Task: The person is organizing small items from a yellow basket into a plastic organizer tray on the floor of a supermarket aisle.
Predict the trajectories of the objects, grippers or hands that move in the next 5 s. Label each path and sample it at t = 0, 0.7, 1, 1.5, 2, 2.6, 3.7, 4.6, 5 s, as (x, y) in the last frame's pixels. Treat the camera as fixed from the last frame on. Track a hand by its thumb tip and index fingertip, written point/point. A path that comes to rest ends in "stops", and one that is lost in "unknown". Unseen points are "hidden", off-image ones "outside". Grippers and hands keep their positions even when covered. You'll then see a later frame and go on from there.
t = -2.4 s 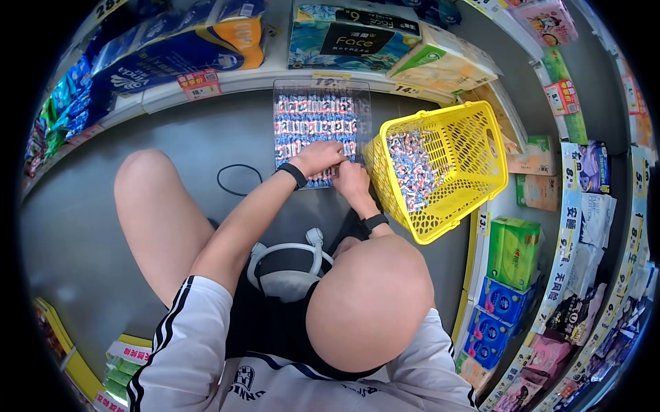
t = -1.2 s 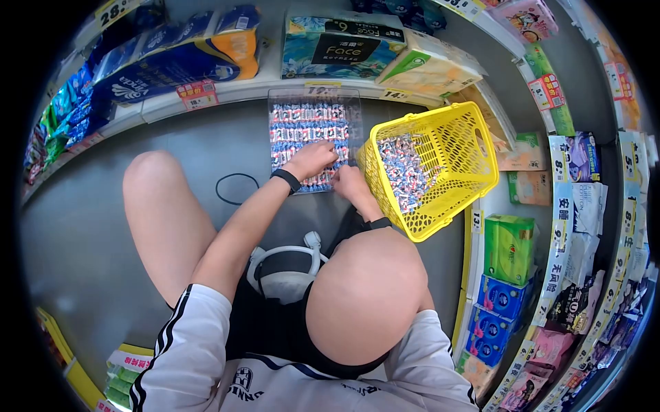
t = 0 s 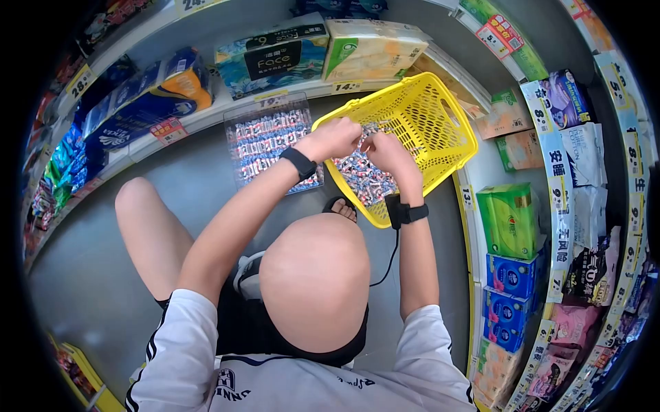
small wrapped candy: hidden hidden hidden hidden hidden (377, 145) (324, 136) (297, 159) (297, 168)
left hand: (353, 138)/(352, 137) (358, 140)/(361, 139) (357, 145)/(359, 144) (358, 147)/(357, 145) (362, 146)/(362, 140) (366, 141)/(366, 139) (316, 134)/(313, 127) (290, 157)/(292, 154) (293, 168)/(294, 164)
right hand: (372, 150)/(364, 147) (365, 157)/(365, 147) (359, 156)/(365, 150) (359, 154)/(364, 150) (377, 151)/(374, 149) (378, 148)/(378, 148) (336, 138)/(336, 131) (298, 173)/(299, 174) (299, 180)/(299, 181)

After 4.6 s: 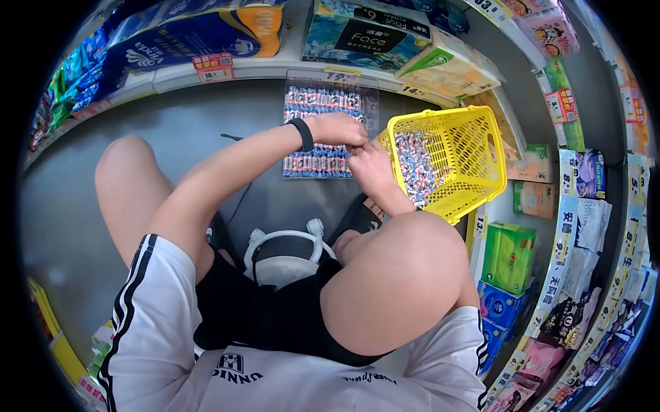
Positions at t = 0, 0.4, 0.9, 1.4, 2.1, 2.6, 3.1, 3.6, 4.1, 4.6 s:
small wrapped candy: (360, 147) (350, 154) (348, 156) (353, 153) (359, 146) (355, 150) (360, 147) hidden hidden hidden
left hand: (353, 142)/(355, 139) (345, 153)/(347, 149) (343, 153)/(346, 151) (349, 148)/(353, 147) (359, 139)/(363, 136) (352, 145)/(356, 145) (365, 138)/(370, 139) (395, 139)/(389, 131) (431, 153)/(427, 149) (421, 152)/(421, 148)
right hand: (357, 162)/(357, 162) (349, 168)/(349, 168) (349, 165)/(348, 166) (354, 168)/(353, 169) (358, 164)/(353, 163) (355, 167)/(350, 166) (355, 161)/(345, 156) (362, 165)/(356, 159) (438, 164)/(434, 164) (413, 159)/(417, 158)

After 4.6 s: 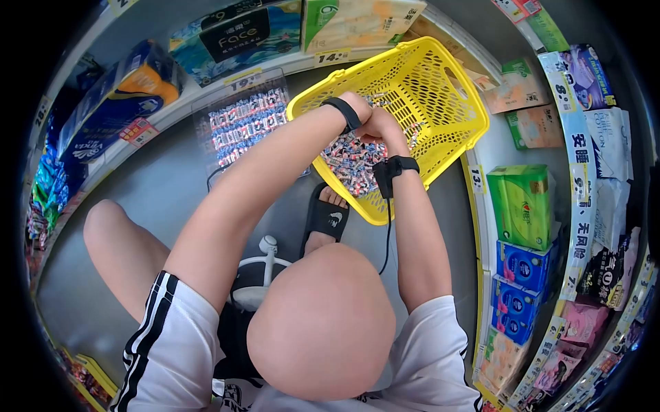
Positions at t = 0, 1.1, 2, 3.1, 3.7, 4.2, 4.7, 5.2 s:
small wrapped candy: hidden hidden (372, 120) (319, 111) (272, 128) (263, 134) (258, 147) (266, 157)
left hand: (357, 121)/(359, 115) (350, 121)/(349, 120) (360, 116)/(359, 115) (299, 112)/(303, 103) (256, 133)/(254, 124) (253, 135)/(255, 128) (250, 149)/(252, 144) (262, 161)/(261, 155)
right hand: (356, 131)/(363, 128) (345, 130)/(352, 131) (360, 131)/(365, 134) (328, 105)/(335, 108) (281, 120)/(292, 119) (276, 123)/(278, 120) (263, 140)/(264, 138) (274, 150)/(273, 150)

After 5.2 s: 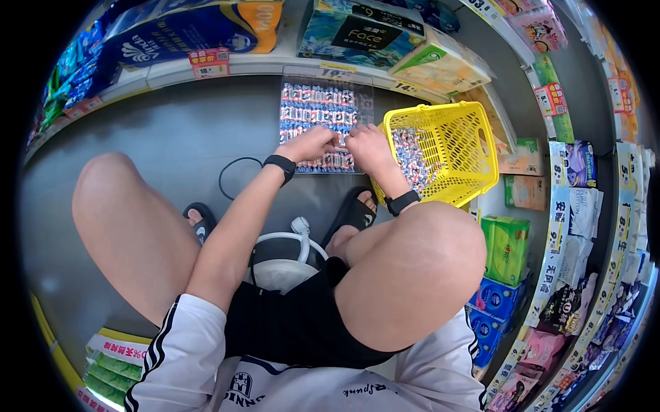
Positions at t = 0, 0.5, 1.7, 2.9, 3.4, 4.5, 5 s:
left hand: (333, 148)/(333, 143) (344, 145)/(347, 144) (339, 154)/(348, 149) (379, 136)/(375, 130) (419, 159)/(418, 155) (407, 155)/(409, 157) (398, 161)/(404, 153)
right hand: (356, 143)/(353, 142) (353, 161)/(352, 159) (351, 162)/(348, 162) (374, 157)/(364, 151) (428, 160)/(423, 157) (409, 171)/(407, 169) (407, 164)/(406, 164)

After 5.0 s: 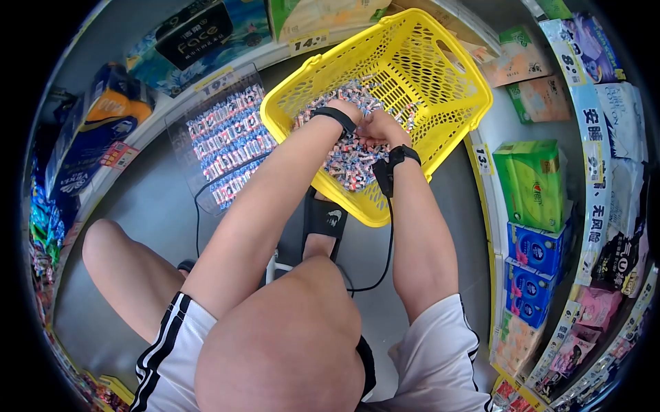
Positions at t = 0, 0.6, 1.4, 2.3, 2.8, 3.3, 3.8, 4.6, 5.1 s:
small wrapped candy: hidden (369, 117) (304, 107) (237, 137) (238, 159) (257, 163) (274, 158) stops
left hand: (343, 132)/(350, 116) (348, 121)/(354, 113) (284, 104)/(276, 97) (224, 139)/(221, 144) (237, 154)/(240, 159) (257, 155)/(255, 150) (273, 151)/(276, 146) (272, 155)/(276, 148) (272, 159)/(276, 147)
right hand: (359, 129)/(360, 128) (364, 128)/(365, 117) (317, 103)/(321, 102) (243, 126)/(246, 121) (238, 153)/(238, 152) (260, 169)/(264, 169) (279, 169)/(282, 168) stops

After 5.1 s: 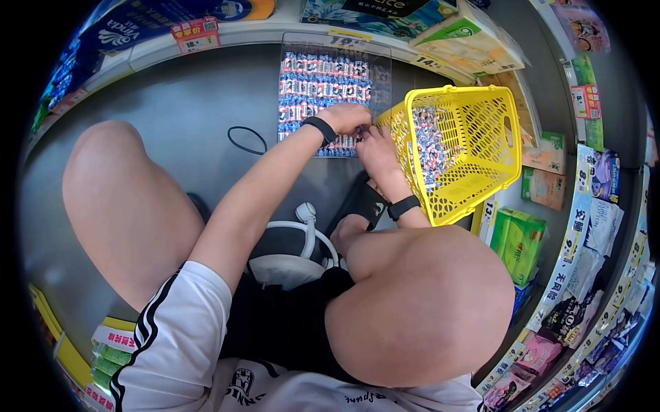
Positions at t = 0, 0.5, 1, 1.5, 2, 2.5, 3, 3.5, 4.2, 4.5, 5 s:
left hand: (353, 134)/(362, 126) (353, 132)/(361, 127) (356, 132)/(360, 127) (356, 134)/(361, 129) (359, 132)/(364, 128) (374, 117)/(370, 113) (425, 114)/(418, 106) (434, 134)/(434, 133) (433, 129)/(430, 126) (428, 132)/(425, 129) (427, 133)/(424, 130)
right hand: (365, 146)/(365, 147) (364, 148)/(365, 148) (360, 147)/(362, 149) (359, 146)/(362, 149) (363, 147)/(364, 150) (370, 143)/(364, 142) (387, 140)/(378, 133) (450, 152)/(447, 146) (417, 138)/(419, 135) stops

